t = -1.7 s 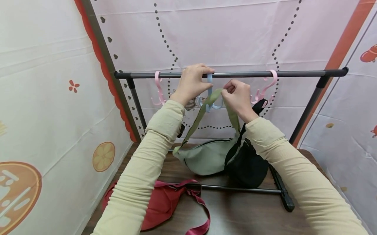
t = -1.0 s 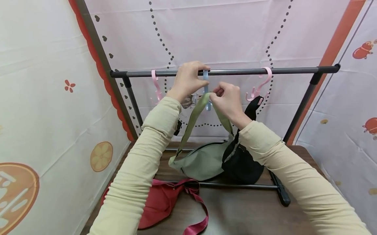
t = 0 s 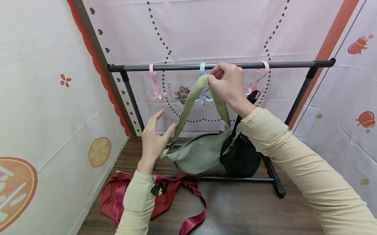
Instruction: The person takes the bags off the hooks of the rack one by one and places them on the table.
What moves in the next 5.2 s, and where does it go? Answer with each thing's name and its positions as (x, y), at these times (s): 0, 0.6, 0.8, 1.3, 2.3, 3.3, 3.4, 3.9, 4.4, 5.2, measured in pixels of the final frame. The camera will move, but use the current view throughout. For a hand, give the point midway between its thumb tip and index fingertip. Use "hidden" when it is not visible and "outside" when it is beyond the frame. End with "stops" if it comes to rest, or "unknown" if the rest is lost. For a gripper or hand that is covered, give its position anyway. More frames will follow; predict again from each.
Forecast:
light green shoulder bag: (199, 154) (198, 154) (197, 155) (193, 159) (186, 164) (183, 169) (183, 169) (181, 169) (179, 173) (191, 176)
left hand: (167, 116) (163, 157) (168, 163) (170, 170) (155, 173) (154, 177) (154, 177) (151, 177) (143, 179) (151, 180)
right hand: (211, 75) (206, 73) (204, 74) (199, 78) (203, 100) (202, 141) (201, 141) (201, 126) (239, 132) (229, 168)

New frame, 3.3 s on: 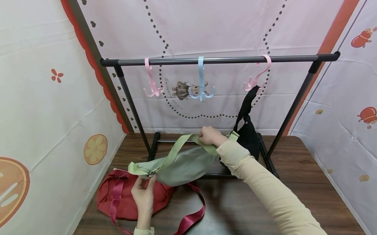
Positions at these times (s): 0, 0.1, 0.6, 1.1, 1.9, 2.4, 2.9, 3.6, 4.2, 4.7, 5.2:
light green shoulder bag: (181, 167) (181, 167) (179, 167) (177, 171) (190, 174) (198, 183) (202, 194) (197, 195) (196, 193) (196, 194) (199, 195)
left hand: (151, 175) (151, 176) (148, 176) (140, 178) (148, 179) (159, 182) (164, 187) (164, 185) (163, 188) (163, 189) (160, 184)
right hand: (201, 138) (199, 139) (199, 124) (238, 129) (228, 166) (233, 178) (233, 193) (225, 195) (226, 190) (226, 189) (232, 190)

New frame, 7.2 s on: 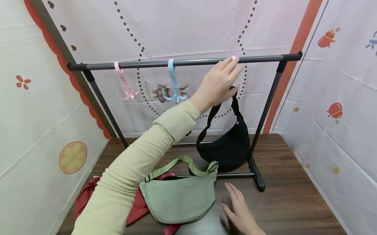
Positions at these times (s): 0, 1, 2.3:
left hand: (237, 77) (230, 63) unknown
right hand: (222, 194) (222, 185) unknown

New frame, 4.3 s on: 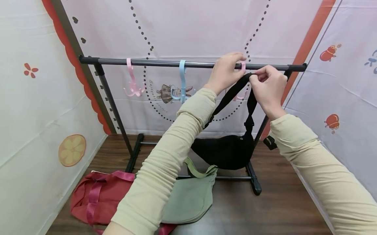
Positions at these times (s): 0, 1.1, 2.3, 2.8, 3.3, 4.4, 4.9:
black shoulder bag: (224, 152) (222, 160) (215, 173) (216, 173) (208, 170) (219, 174) (235, 178)
left hand: (242, 62) (189, 155) (181, 168) (179, 169) (172, 168) (183, 171) (199, 174)
right hand: (254, 73) (260, 54) (242, 117) (235, 134) (257, 131) (247, 181) (261, 187)

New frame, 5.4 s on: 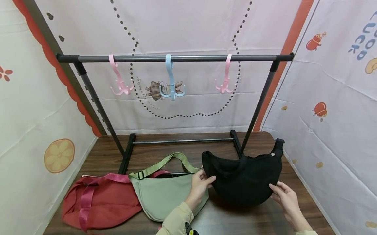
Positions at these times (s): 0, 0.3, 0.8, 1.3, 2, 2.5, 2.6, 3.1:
black shoulder bag: (244, 179) (241, 184) (240, 187) stops
left hand: (212, 175) (213, 178) (212, 180) (210, 182) (203, 184) (182, 196) (174, 199) unknown
right hand: (268, 183) (266, 183) (264, 187) (263, 188) (270, 190) (263, 200) (260, 202) unknown

